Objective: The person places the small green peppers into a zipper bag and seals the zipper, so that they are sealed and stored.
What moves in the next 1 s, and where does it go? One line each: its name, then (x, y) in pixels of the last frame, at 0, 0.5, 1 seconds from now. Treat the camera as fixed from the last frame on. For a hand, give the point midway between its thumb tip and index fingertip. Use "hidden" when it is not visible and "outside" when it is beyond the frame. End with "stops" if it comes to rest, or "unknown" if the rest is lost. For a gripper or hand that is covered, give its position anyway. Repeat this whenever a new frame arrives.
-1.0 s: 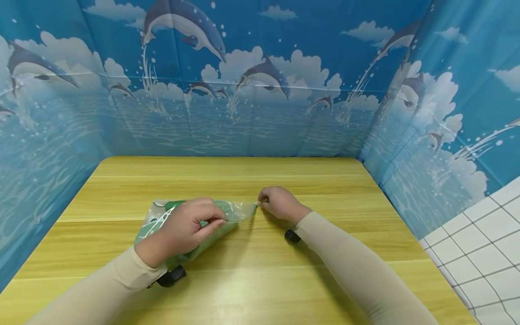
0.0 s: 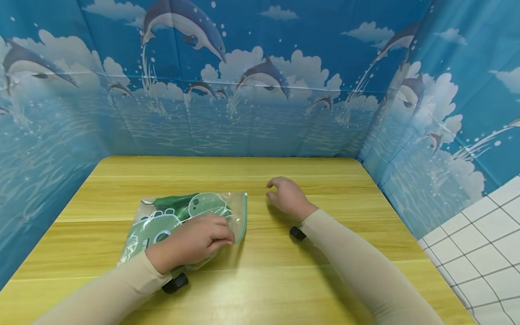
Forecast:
left hand: (241, 243) (246, 255) (249, 268)

